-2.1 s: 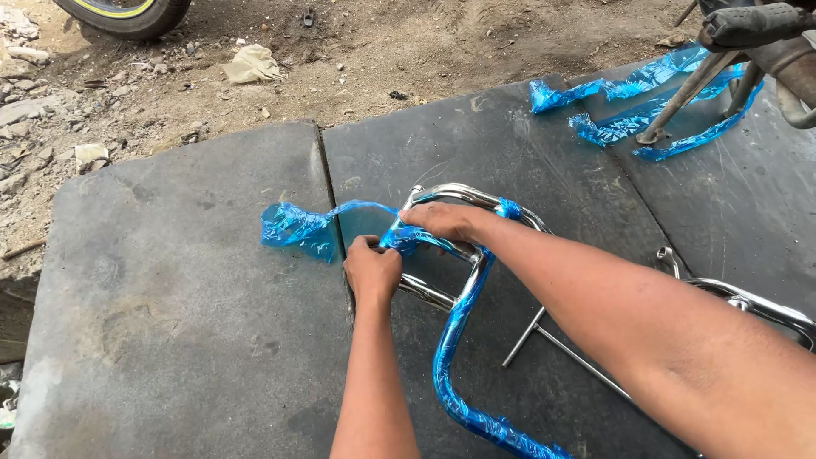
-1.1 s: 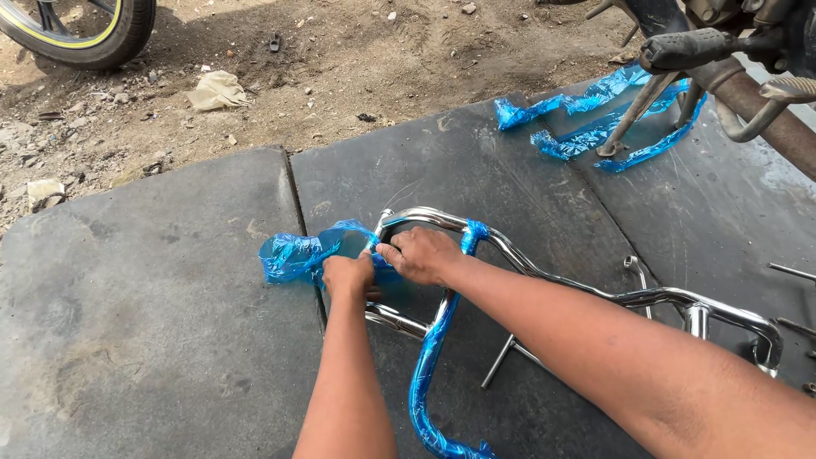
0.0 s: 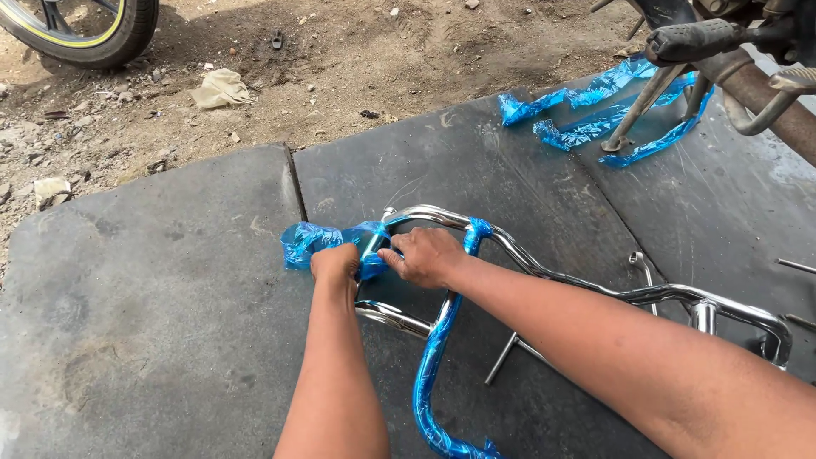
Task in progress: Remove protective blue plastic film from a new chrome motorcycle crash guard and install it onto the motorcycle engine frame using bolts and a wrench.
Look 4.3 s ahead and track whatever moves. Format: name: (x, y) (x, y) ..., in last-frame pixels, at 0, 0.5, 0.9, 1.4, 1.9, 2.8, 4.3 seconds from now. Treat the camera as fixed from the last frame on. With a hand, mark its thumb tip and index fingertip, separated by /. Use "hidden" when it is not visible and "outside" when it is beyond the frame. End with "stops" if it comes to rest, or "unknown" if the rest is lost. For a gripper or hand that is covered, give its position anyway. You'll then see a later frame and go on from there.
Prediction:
long blue plastic film strip: (325, 242) (356, 238) (338, 166) (211, 278) (211, 286) (215, 284) (230, 283)
left hand: (349, 258)/(344, 258) (328, 190)/(328, 196) (342, 37)/(296, 1) (316, 255)/(307, 250) (355, 287)/(349, 279) (375, 292)/(377, 282) (373, 295)/(376, 284)
right hand: (379, 254)/(398, 252) (377, 251)/(399, 224) (325, 192)/(337, 196) (390, 251)/(366, 238) (377, 261)/(368, 270) (390, 272)/(379, 264) (393, 274)/(397, 275)

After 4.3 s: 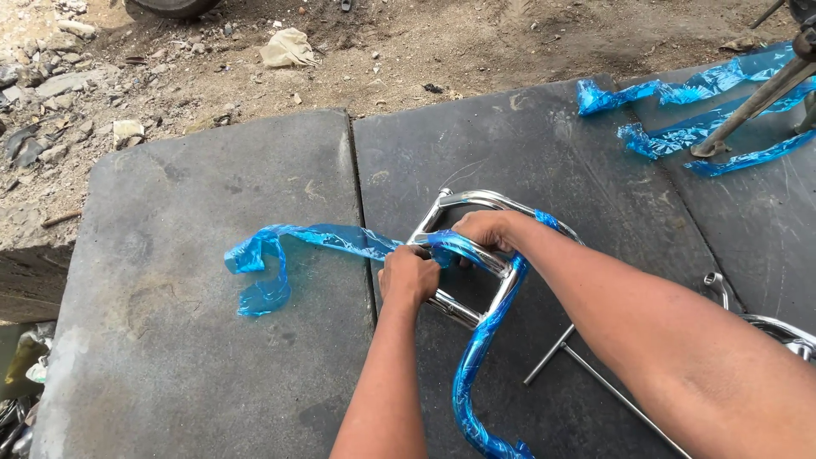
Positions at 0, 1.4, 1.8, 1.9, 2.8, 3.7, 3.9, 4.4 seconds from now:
chrome crash guard: (507, 288) (510, 283) (507, 271) (507, 271) (502, 253) (501, 257) (497, 261) (495, 262)
long blue plastic film strip: (291, 240) (450, 156) (377, 118) (360, 163) (282, 329) (254, 298) (255, 301) (243, 295)
left hand: (424, 267)/(426, 256) (466, 88)/(456, 21) outside/(280, 33) (191, 10)/(268, 72) (437, 211)/(468, 221) (489, 253)/(475, 241) (478, 252)/(478, 248) (483, 258)/(468, 253)
right hand: (444, 249)/(448, 251) (434, 218)/(427, 199) (408, 47)/(376, 52) (372, 128)/(339, 136) (487, 214)/(475, 201) (489, 223)/(479, 215) (489, 240)/(482, 231) (489, 239)/(480, 222)

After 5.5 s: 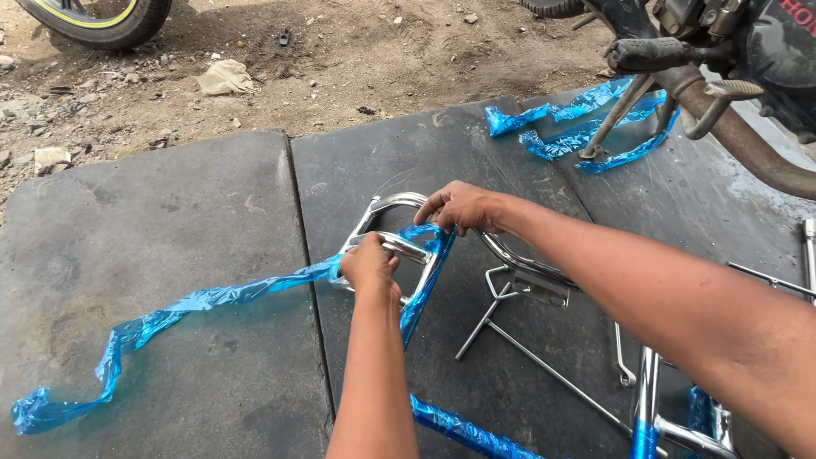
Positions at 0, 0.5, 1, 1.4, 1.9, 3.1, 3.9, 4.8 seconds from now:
chrome crash guard: (433, 265) (429, 262) (426, 261) (429, 263) (426, 269) (426, 259) (429, 262) (456, 252)
long blue plastic film strip: (198, 303) (230, 284) (293, 300) stops
blue plastic film wrap: (411, 319) (411, 319) (406, 307) (417, 310) (409, 318) (447, 254) (481, 222) (355, 326)
left hand: (379, 238)/(380, 237) (420, 246)/(413, 224) (413, 226)/(421, 218) (406, 237)/(426, 215) (407, 237)/(424, 216) (384, 203)/(405, 211) (466, 194)/(488, 162) (438, 251)/(421, 232)
right hand: (441, 229)/(421, 227) (441, 235)/(443, 221) (433, 249)/(446, 248) (439, 216)/(439, 223) (435, 249)/(432, 241) (440, 179)/(446, 182) (426, 226)/(425, 227) (367, 325)/(364, 336)

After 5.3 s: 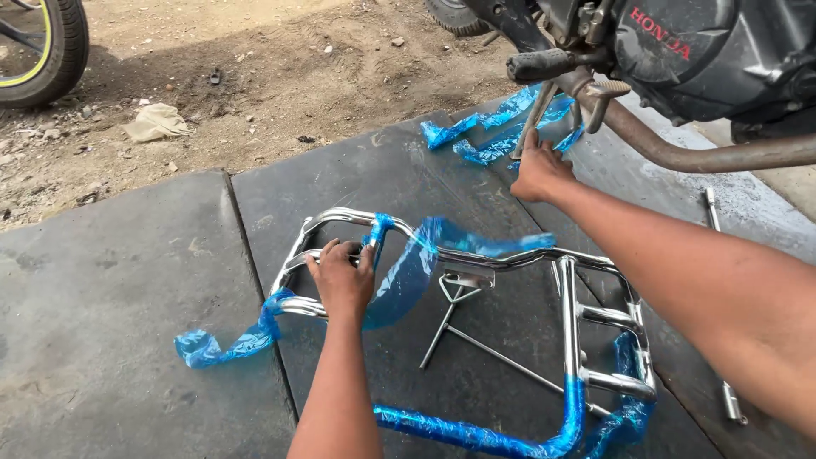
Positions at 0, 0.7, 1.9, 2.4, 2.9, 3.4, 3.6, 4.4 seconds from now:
chrome crash guard: (414, 274) (381, 264) (389, 251) (386, 244) (380, 255) (355, 290) (355, 290) (371, 283)
long blue plastic film strip: (242, 342) (242, 342) (242, 342) (242, 342) (242, 342) (247, 331) (319, 174) (135, 394)
blue plastic film wrap: (414, 261) (414, 261) (414, 261) (414, 261) (414, 261) (391, 234) (351, 274) (392, 306)
left hand: (375, 252)/(360, 248) (368, 248)/(376, 247) (392, 270)/(385, 255) (398, 253)/(382, 230) (383, 273)/(374, 234) (390, 229)/(395, 233) (307, 153)/(319, 177) (289, 261)/(268, 288)
right hand: (520, 184)/(539, 126) (379, 242)/(396, 250) (404, 230)/(397, 213) (456, 228)/(462, 228) (441, 219)/(445, 215) (358, 203)/(383, 211) (349, 119)/(344, 138) (380, 291)/(384, 274)

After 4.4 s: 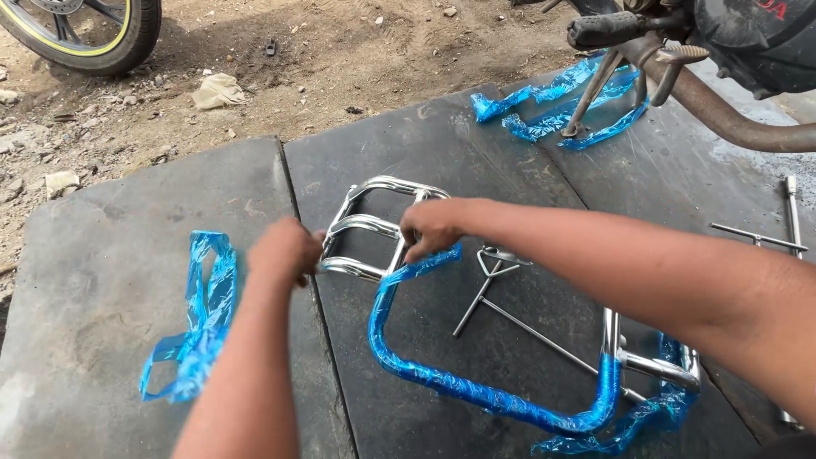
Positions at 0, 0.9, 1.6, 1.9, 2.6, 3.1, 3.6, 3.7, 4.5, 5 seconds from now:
chrome crash guard: (402, 252) (395, 250) (397, 251) (397, 251) (396, 264) (396, 254) (396, 254) (396, 254) (478, 221) (475, 220)
blue plastic film wrap: (421, 265) (299, 321) (386, 326) (382, 295) (330, 296) (375, 327) (384, 298) (390, 294) (374, 229) (405, 240)
left hand: (325, 234)/(306, 259) (292, 316)/(298, 330) (416, 358)/(419, 372) (349, 349)/(345, 350) (344, 338)/(332, 338) (387, 372)/(392, 377) (369, 268)/(372, 280) (390, 264)/(382, 282) (360, 229)/(351, 237) (353, 239)/(362, 252)
right hand: (410, 263)/(414, 248) (371, 205)/(373, 224) (408, 312)/(391, 324) (378, 262)/(367, 283) (385, 222)/(385, 224) (398, 327)/(396, 326) (356, 261)/(361, 251) (352, 243)/(353, 228) (415, 224)/(418, 216) (400, 211)/(405, 219)

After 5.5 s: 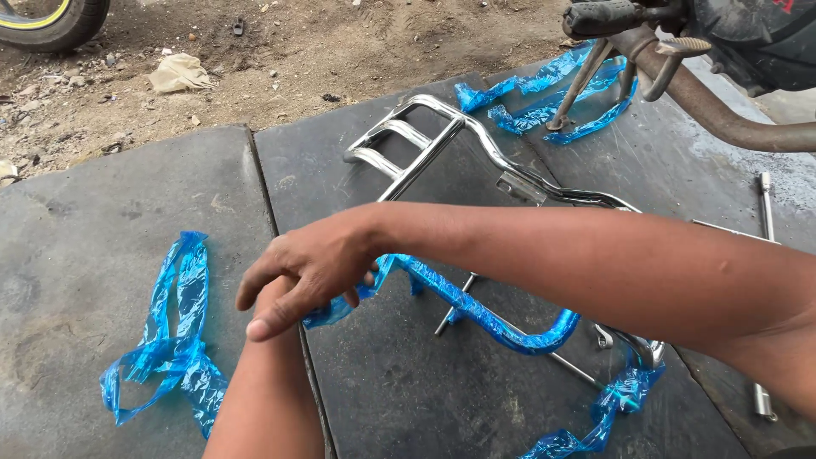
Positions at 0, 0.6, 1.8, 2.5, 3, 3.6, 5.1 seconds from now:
blue plastic film wrap: (357, 293) (380, 277) (409, 234) (306, 282) (330, 297) (306, 308) (305, 324)
left hand: (358, 209)/(382, 235) (343, 233)/(328, 240) (362, 225)/(371, 196) (221, 317)/(175, 313) (265, 301)/(243, 276) (214, 302)/(212, 301) (399, 259)/(410, 273)
right hand: (254, 302)/(253, 268) (395, 239)/(392, 221) (379, 218)/(385, 222) (417, 217)/(417, 195) (419, 239)/(406, 216) (422, 247)/(412, 237) (409, 260)/(415, 260)

